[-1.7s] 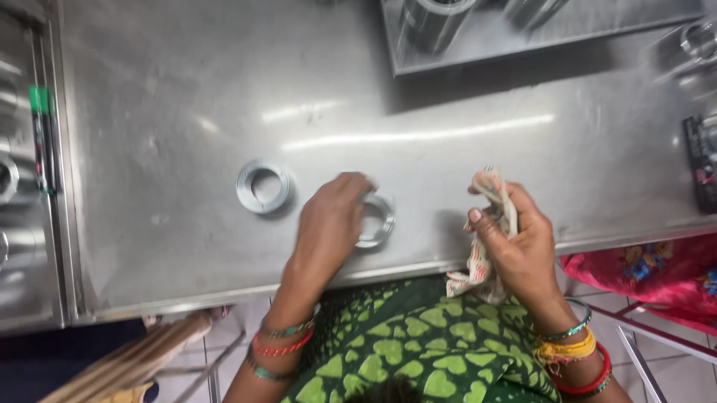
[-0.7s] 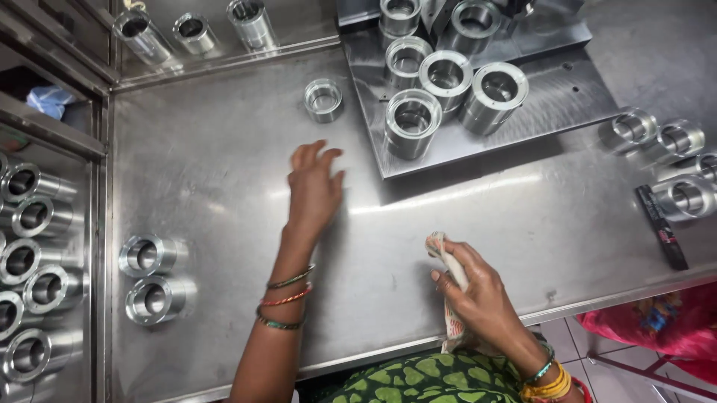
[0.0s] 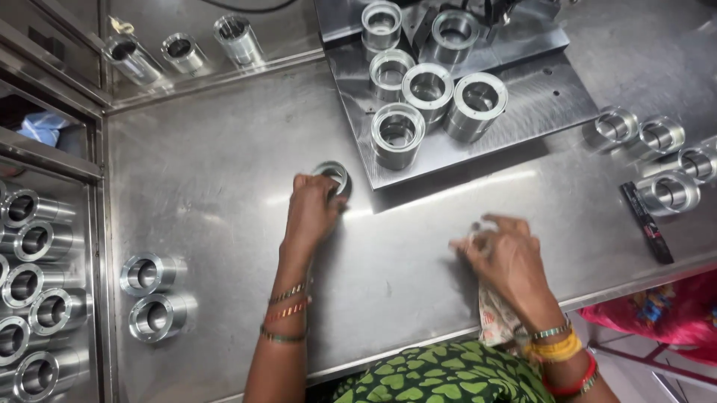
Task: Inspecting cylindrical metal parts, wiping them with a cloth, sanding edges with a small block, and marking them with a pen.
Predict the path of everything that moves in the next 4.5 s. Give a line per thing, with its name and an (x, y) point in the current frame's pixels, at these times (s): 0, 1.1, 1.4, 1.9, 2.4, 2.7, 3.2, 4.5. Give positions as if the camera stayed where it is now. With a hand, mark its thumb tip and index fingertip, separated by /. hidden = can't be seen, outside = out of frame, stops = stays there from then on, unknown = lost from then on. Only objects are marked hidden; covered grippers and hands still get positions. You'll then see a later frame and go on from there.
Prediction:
patterned white cloth: (493, 308) (477, 282) stops
dark brown sanding pad: hidden (443, 234) (407, 261) (405, 267) (373, 305) (369, 267) (365, 288) (365, 278)
short steel ring: (332, 181) (379, 250) (373, 260) (368, 257) (352, 279) (343, 260) (351, 260) (356, 248)
left hand: (341, 202)/(334, 190) (372, 265)/(376, 246) (368, 271)/(374, 255) (367, 268)/(371, 256) (377, 237)/(384, 257) (369, 233)/(366, 248) (371, 226)/(369, 253) (374, 220)/(374, 236)
right hand: (457, 248)/(474, 245) (429, 245)/(432, 227) (398, 267)/(393, 241) (399, 269)/(403, 248) (362, 313)/(371, 292) (365, 260)/(370, 275) (351, 291)/(358, 276) (360, 276)/(356, 260)

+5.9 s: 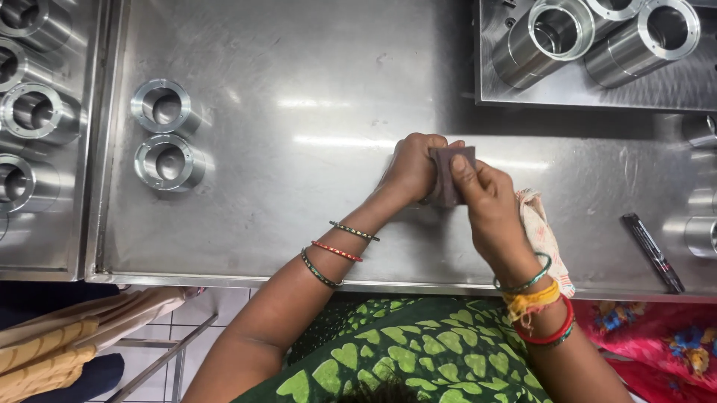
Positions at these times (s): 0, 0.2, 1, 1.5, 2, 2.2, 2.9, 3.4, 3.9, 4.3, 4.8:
dark brown sanding pad: (453, 175) (440, 204) (430, 177) (449, 170) (426, 191) (433, 190) (433, 200) (426, 194) (452, 177) (432, 193) (451, 175)
short steel ring: (435, 168) (444, 168) (430, 147) (437, 155) (424, 157) (427, 156) (435, 169) (426, 160) (437, 159) (431, 165) (434, 186)
left hand: (450, 154)/(449, 168) (453, 153)/(443, 171) (448, 126)/(427, 150) (452, 132)/(440, 158) (455, 135)/(436, 153) (448, 137)/(436, 156) (467, 139)/(446, 164) (455, 130)/(436, 157) (462, 138)/(440, 162) (458, 144)/(437, 164) (458, 143)/(439, 166)
right hand: (460, 161)/(439, 171) (430, 199)/(432, 180) (426, 169)/(424, 161) (456, 160)/(444, 172) (426, 189)/(436, 173) (426, 181)/(431, 177) (426, 203)/(435, 187) (416, 188)/(432, 170) (460, 160)/(443, 171) (419, 192)/(436, 174) (457, 161)/(441, 172)

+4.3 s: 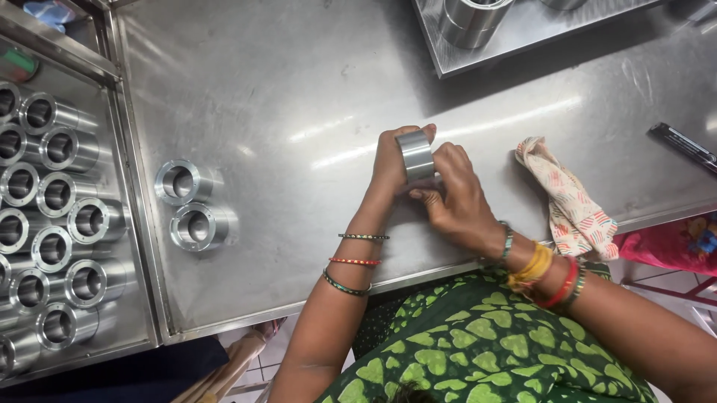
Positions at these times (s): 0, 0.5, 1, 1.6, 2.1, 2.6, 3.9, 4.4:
patterned white cloth: (567, 201) (567, 201) (567, 201) (567, 201) (539, 169) (516, 204) (542, 268) (544, 260)
dark brown sanding pad: (421, 187) (438, 159) (428, 195) (473, 108) (486, 125) stops
short steel ring: (416, 156) (426, 175) (413, 159) (426, 155) (428, 166) (476, 228) (510, 217) (502, 208)
left hand: (434, 125)/(421, 152) (433, 125)/(424, 153) (452, 128)/(442, 152) (437, 119)/(427, 143) (435, 168)/(420, 163) (470, 242)/(471, 226) (499, 263)/(495, 242) (489, 248)/(480, 222)
right hand: (409, 190)/(418, 166) (438, 143)/(428, 159) (436, 190)/(434, 169) (477, 90)/(466, 112) (534, 195)/(522, 155) (482, 216)/(467, 183) (479, 213)/(458, 196) (496, 220)/(480, 176)

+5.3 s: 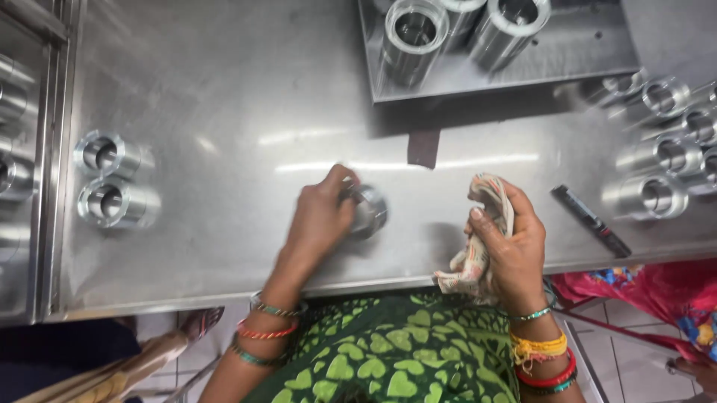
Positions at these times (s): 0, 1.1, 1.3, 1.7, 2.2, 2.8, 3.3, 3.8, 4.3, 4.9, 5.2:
patterned white cloth: (479, 241) (445, 244) (444, 244) (468, 261) (458, 272) (446, 276) stops
short steel ring: (364, 209) (156, 201) stops
short steel ring: (416, 29) (419, 42) (411, 64) (422, 195) (451, 233) (450, 230) (449, 225) (450, 232) stops
left hand: (349, 198)/(353, 178) (408, 81)/(418, 65) (420, 106)/(404, 79) (429, 229)/(423, 205) (437, 265)/(446, 246) (433, 266)/(439, 252) (434, 257)/(440, 245) (433, 268)/(438, 253) (433, 266)/(438, 253) (432, 267)/(439, 250) (435, 265)/(441, 248)
right hand: (473, 212)/(483, 182) (447, 262)/(437, 219) (446, 261)/(435, 219) (448, 237)/(456, 208) (444, 230)/(449, 200) (444, 231)/(441, 205) (445, 227)/(444, 202) (438, 231)/(434, 210) (439, 230)/(438, 206) (457, 237)/(451, 197) (454, 229)/(454, 194)

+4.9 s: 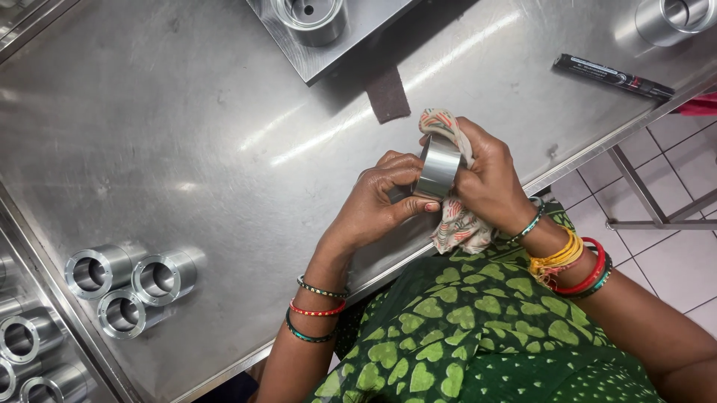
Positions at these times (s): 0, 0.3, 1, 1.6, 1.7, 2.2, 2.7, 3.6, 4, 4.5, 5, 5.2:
patterned white cloth: (459, 218) (456, 220) (426, 233) stops
dark brown sanding pad: (388, 96) (388, 96) (388, 96) (419, 130) (413, 164) (392, 198) (374, 196) (364, 171) (375, 185) (366, 202) (371, 181) (360, 197)
short steel ring: (438, 168) (435, 171) (347, 142) (367, 169) (377, 173) (353, 183) (347, 186) (343, 171) (348, 170) (354, 165) stops
left hand: (438, 213)/(439, 190) (439, 211)/(440, 186) (367, 165)/(356, 140) (345, 182)/(353, 164) (354, 186)/(364, 168) (376, 151)/(352, 136) (360, 149)/(356, 166) (355, 131)/(347, 159) (358, 127)/(351, 159) (359, 124)/(347, 162) (348, 130)/(343, 161) (351, 124)/(344, 161)
right hand: (453, 167)/(426, 129) (444, 162)/(425, 126) (407, 149)/(432, 112) (406, 141)/(407, 128) (400, 169)/(395, 151) (386, 218)/(376, 196) (356, 201)/(365, 201) (356, 163)/(359, 179) (365, 178)/(367, 187) (358, 202)/(354, 195) (363, 172)/(366, 185) (351, 205)/(348, 197)

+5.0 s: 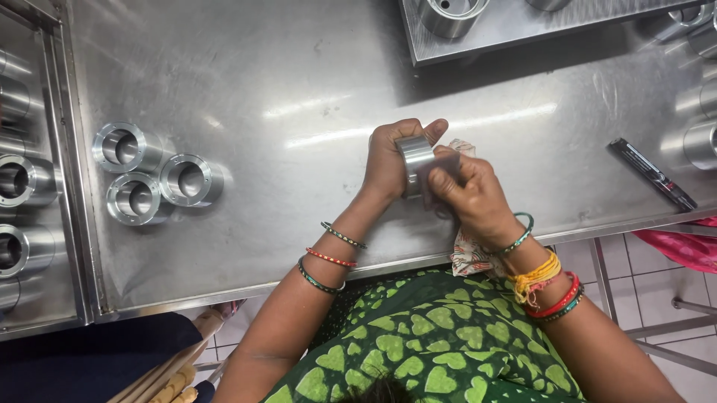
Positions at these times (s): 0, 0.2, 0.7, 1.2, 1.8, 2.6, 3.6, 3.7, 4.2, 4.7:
dark brown sanding pad: (439, 181) (431, 190) (482, 132) (446, 188) (429, 151) (419, 157) (412, 141) (411, 189) (410, 169) (409, 122)
short steel ring: (416, 161) (414, 160) (414, 161) (416, 158) (404, 155) (393, 159) (395, 163) (393, 155) (397, 148) (403, 155)
left hand: (429, 130)/(413, 155) (430, 128)/(411, 156) (432, 129)/(413, 152) (437, 122)/(412, 156) (417, 118)/(403, 148) (412, 118)/(404, 143) (410, 120)/(406, 144) (408, 115)/(395, 150) (410, 107)/(397, 146) (410, 112)/(408, 135)
right hand: (434, 171)/(427, 183) (420, 193)/(412, 186) (478, 122)/(459, 139) (432, 184)/(433, 179) (420, 149)/(417, 151) (402, 141)/(419, 152) (402, 128)/(417, 141) (402, 163)/(424, 174) (401, 152)/(423, 165) (394, 112)/(418, 129)

